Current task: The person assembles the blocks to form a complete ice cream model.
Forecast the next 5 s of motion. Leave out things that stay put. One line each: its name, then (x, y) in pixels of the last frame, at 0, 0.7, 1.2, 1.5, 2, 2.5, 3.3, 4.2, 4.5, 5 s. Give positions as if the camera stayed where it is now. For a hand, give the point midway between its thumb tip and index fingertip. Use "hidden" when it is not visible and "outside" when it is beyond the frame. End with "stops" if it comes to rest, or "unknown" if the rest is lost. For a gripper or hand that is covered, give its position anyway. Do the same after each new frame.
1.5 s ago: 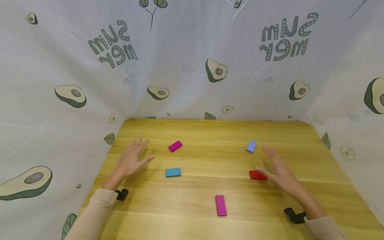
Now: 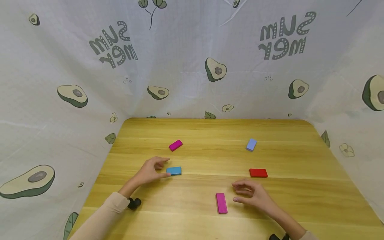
teal blue block: (174, 171) (174, 171) (174, 171) (174, 171) (174, 171) (174, 170) (178, 170) (183, 170) (186, 170) (192, 170)
magenta block: (221, 203) (221, 203) (221, 203) (221, 203) (221, 203) (220, 202) (220, 198) (217, 193) (215, 192) (211, 189)
left hand: (177, 168) (177, 171) (177, 173) (177, 173) (178, 173) (178, 173) (182, 172) (187, 172) (190, 172) (196, 172)
right hand: (241, 194) (235, 203) (233, 206) (232, 208) (232, 209) (231, 208) (230, 204) (226, 200) (224, 198) (221, 195)

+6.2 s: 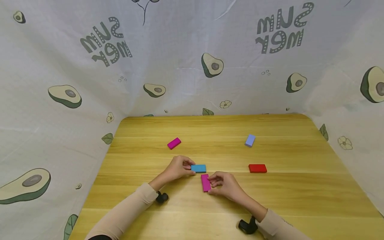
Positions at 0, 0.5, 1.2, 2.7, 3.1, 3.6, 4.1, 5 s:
right hand: (215, 188) (213, 187) (212, 186) (214, 186) (213, 186) (216, 177) stops

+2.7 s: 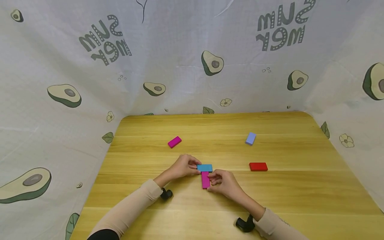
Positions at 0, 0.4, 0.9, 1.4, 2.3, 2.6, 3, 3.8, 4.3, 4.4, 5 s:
left hand: (208, 170) (208, 170) (208, 170) (208, 170) (207, 169) (203, 160) (192, 145) (181, 141) (179, 142) stops
right hand: (214, 185) (214, 185) (217, 176) stops

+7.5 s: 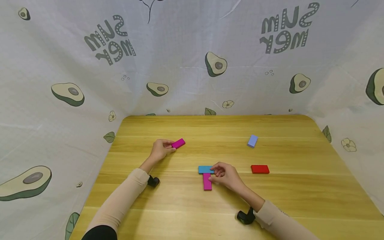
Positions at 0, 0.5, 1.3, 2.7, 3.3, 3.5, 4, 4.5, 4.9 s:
magenta block: (178, 143) (181, 145) (187, 149) (197, 156) (201, 160) (202, 160) (203, 162) stops
left hand: (181, 147) (184, 148) (190, 152) (199, 159) (203, 161) (204, 162) (206, 163) stops

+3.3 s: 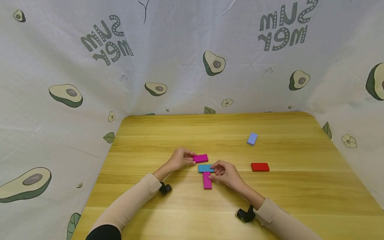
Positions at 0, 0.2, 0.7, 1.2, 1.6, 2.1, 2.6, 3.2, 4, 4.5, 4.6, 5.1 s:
right hand: (217, 174) (217, 174) (217, 174) (217, 174) (217, 174) (217, 174) (217, 173) (219, 172) (238, 158) (259, 152) (263, 152) (274, 159)

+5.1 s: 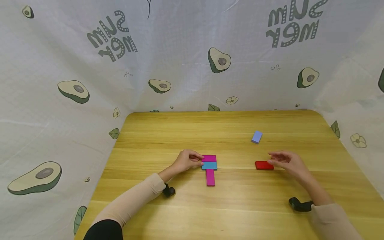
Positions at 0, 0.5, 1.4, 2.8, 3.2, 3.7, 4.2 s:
red block: (264, 165) (264, 165) (263, 165) (251, 158) (246, 157) (240, 156) (234, 155)
right hand: (279, 158) (280, 163) (278, 166) (265, 161) (260, 159) (253, 158) (248, 157)

